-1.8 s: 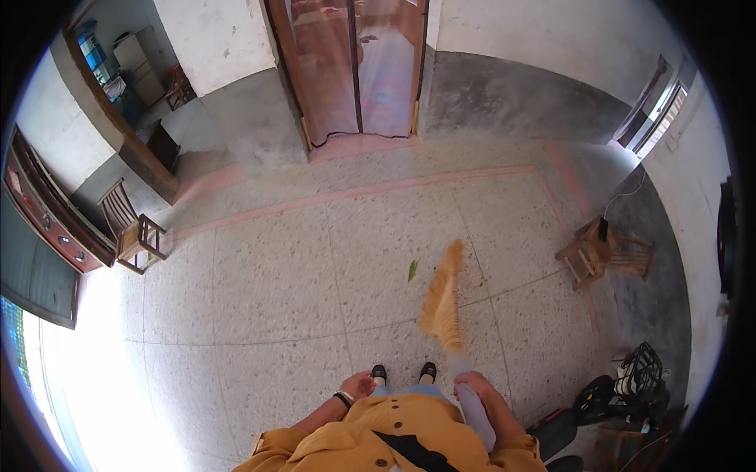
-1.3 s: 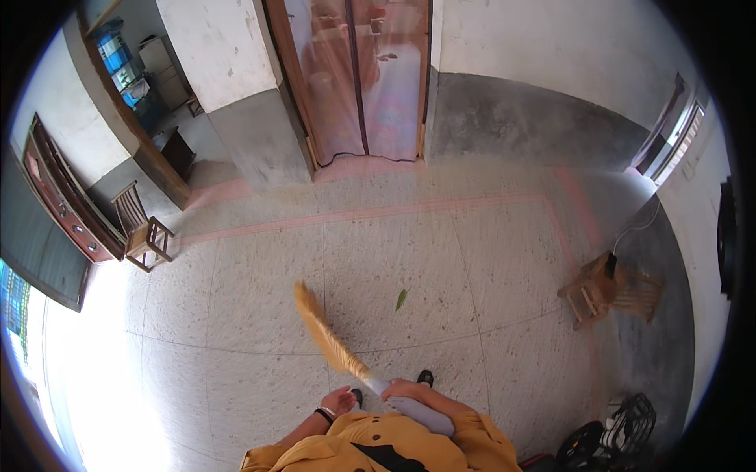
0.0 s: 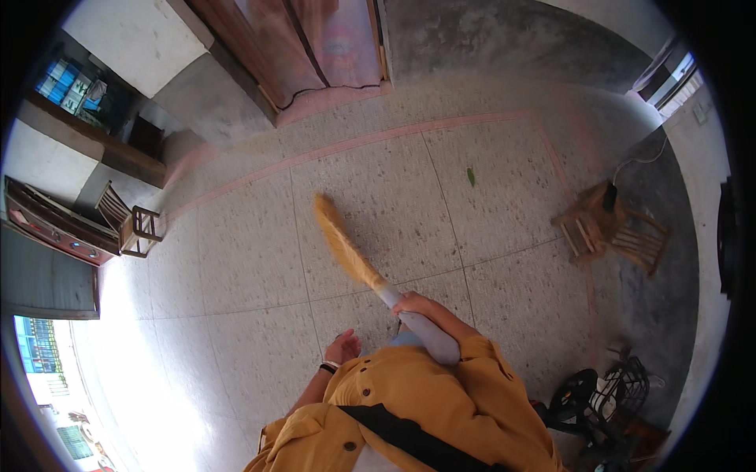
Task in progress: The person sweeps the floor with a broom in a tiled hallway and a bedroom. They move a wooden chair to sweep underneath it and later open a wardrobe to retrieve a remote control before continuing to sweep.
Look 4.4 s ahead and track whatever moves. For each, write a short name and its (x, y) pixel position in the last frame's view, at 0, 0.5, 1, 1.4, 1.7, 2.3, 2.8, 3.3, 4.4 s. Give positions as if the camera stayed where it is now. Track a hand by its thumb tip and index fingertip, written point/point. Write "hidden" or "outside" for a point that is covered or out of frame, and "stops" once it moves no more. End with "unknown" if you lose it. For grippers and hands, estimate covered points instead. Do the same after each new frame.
straw broom with grey wrapped handle: (366, 274) (449, 233) (359, 228) (401, 197) (381, 159) (361, 115) (451, 102) (407, 96) (437, 233)
left hand: (347, 334)/(351, 329) (349, 328)/(354, 325) (350, 263)/(356, 266) (322, 227)/(327, 227) (323, 221)/(329, 223) (334, 168)/(338, 169) (355, 136)/(359, 140) (357, 106)/(360, 111) (363, 94)/(367, 99)
right hand: (395, 313)/(399, 306) (450, 285)/(457, 273) (386, 276)/(389, 264) (415, 238)/(421, 233) (389, 198)/(397, 194) (381, 136)/(382, 140) (452, 124)/(454, 127) (413, 118)/(417, 123) (410, 220)/(410, 229)

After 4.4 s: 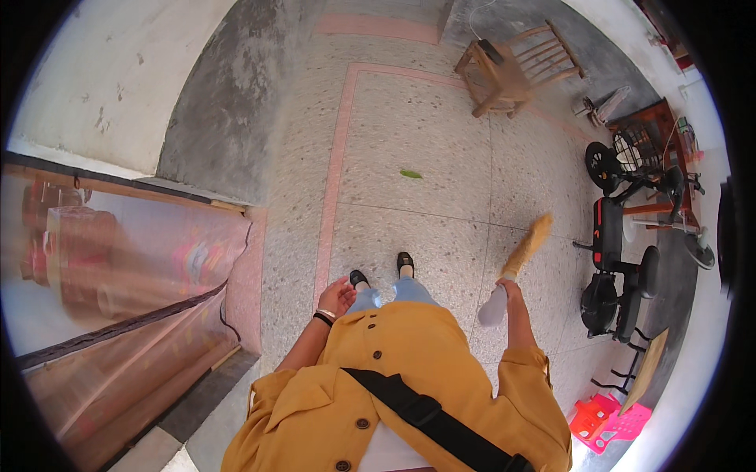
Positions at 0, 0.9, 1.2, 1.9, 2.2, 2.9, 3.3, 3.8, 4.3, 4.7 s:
straw broom with grey wrapped handle: (516, 262) (422, 178) (440, 213) (360, 192) (386, 209) (361, 172) (452, 165) (403, 96) (441, 88) (434, 86)
left hand: (343, 285)/(346, 278) (392, 256)/(404, 256) (375, 282)/(390, 279) (345, 288)/(347, 260) (334, 309)/(343, 282) (345, 278)/(348, 247) (399, 190)/(408, 184) (380, 128)/(377, 127) (392, 109)/(390, 109) (319, 131)/(321, 133)
right hand: (496, 281)/(498, 282) (394, 213)/(407, 210) (397, 244)/(398, 245) (345, 228)/(347, 228) (355, 251)/(354, 252) (347, 214)/(345, 218) (415, 192)/(417, 196) (373, 137)/(381, 138) (435, 118)/(450, 114) (416, 105)/(420, 108)

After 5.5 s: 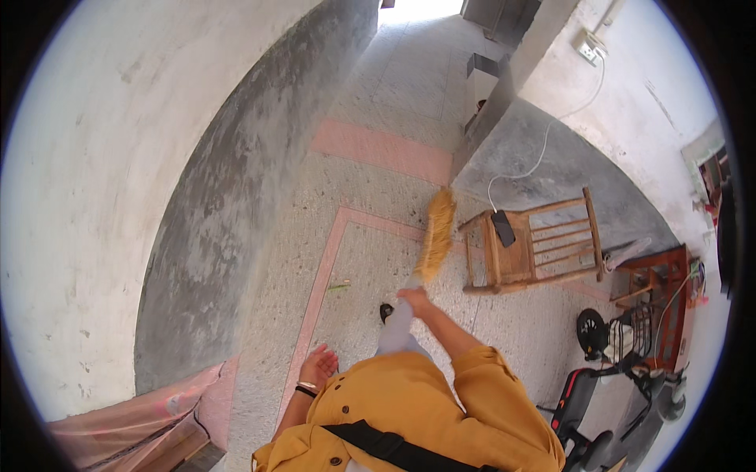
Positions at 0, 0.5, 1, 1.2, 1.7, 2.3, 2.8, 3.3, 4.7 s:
straw broom with grey wrapped handle: (425, 268) (396, 233) (391, 269) (371, 321) (337, 385) (391, 282) (415, 296) (417, 199) (397, 152)
small green leaf: (339, 286) (339, 286) (339, 286) (339, 286) (339, 286) (339, 286) (339, 286) (360, 176) (398, 91)
left hand: (321, 353)/(323, 346) (356, 337)/(355, 329) (361, 364)/(360, 356) (367, 384)/(365, 376) (378, 411)/(374, 403) (413, 360)/(408, 354) (424, 339)/(417, 335) (426, 323)/(419, 318) (389, 196)/(387, 197)
right hand: (396, 293)/(405, 289) (417, 272)/(415, 266) (424, 302)/(424, 297) (425, 341)/(419, 332) (376, 379)/(373, 371) (443, 290)/(432, 285) (470, 284)/(457, 281) (454, 221)/(446, 210) (441, 164)/(433, 162)

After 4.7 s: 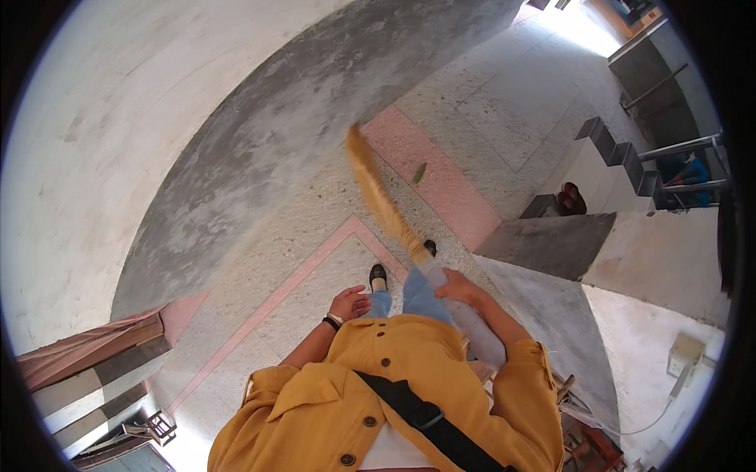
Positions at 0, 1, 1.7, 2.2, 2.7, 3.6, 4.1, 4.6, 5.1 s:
straw broom with grey wrapped handle: (409, 241) (450, 159) (499, 125) (455, 122) (507, 84) (572, 84) (588, 92) (596, 104) (601, 92)
left hand: (359, 293)/(362, 287) (411, 234)/(412, 228) (462, 127)/(461, 142) (403, 84)/(405, 104) (480, 91)/(479, 94) (573, 90)/(565, 100) (591, 85)/(584, 94) (595, 77)/(591, 85) (595, 78)/(590, 83)
right hand: (437, 293)/(440, 273) (471, 199)/(466, 198) (478, 139)/(477, 145) (409, 128)/(409, 135) (477, 99)/(473, 104) (547, 94)/(546, 101) (561, 95)/(560, 100) (586, 103)/(586, 109) (612, 116)/(607, 117)

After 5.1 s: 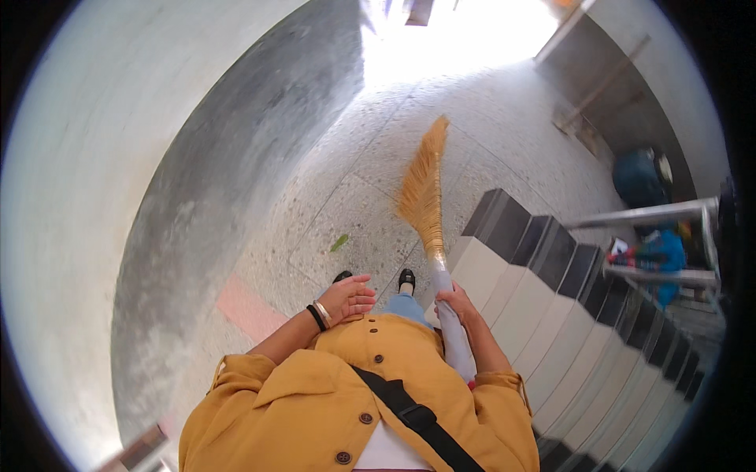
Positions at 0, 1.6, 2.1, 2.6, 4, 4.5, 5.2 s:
straw broom with grey wrapped handle: (432, 240) (373, 275) (392, 290) (440, 183) (441, 130) (493, 81) (475, 66)
small green leaf: (339, 242) (339, 242) (339, 242) (422, 132) (492, 74) stops
left hand: (363, 285)/(369, 279) (353, 330)/(355, 321) (353, 327)/(354, 319) (365, 315)/(365, 307) (403, 127)/(405, 130) (447, 90)/(445, 94) (456, 67)/(456, 73)
right hand: (439, 295)/(439, 286) (426, 301)/(418, 289) (449, 307)/(441, 294) (462, 224)/(465, 208) (476, 162)/(471, 162) (510, 108)/(512, 105) (489, 87)/(486, 90)

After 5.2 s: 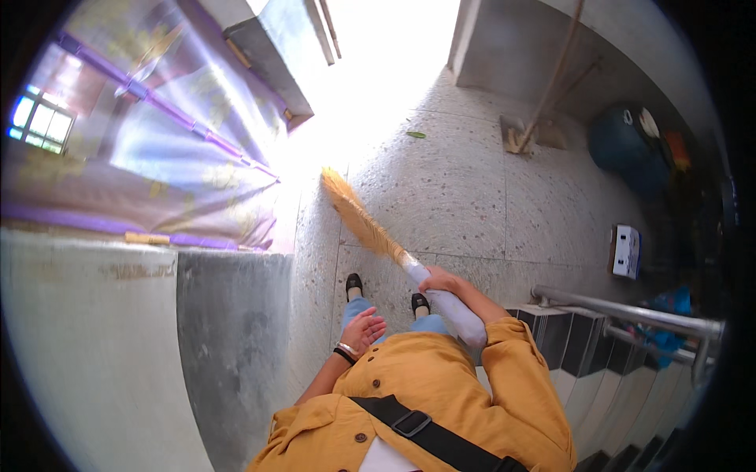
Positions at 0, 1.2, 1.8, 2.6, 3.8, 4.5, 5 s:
straw broom with grey wrapped handle: (392, 249) (370, 241) (348, 163) (411, 146) (391, 205) (480, 246) (529, 229)
left hand: (369, 316)/(373, 310) (282, 265)/(300, 254) (311, 233)/(325, 235) (359, 229)/(364, 226) (375, 223)/(378, 220) (409, 217)/(412, 217) (433, 197)/(435, 199)
right hand: (421, 291)/(420, 281) (335, 245)/(341, 252) (336, 196)/(349, 196) (407, 176)/(404, 181) (404, 250)/(407, 237) (479, 295)/(488, 286) (511, 259)/(522, 259)

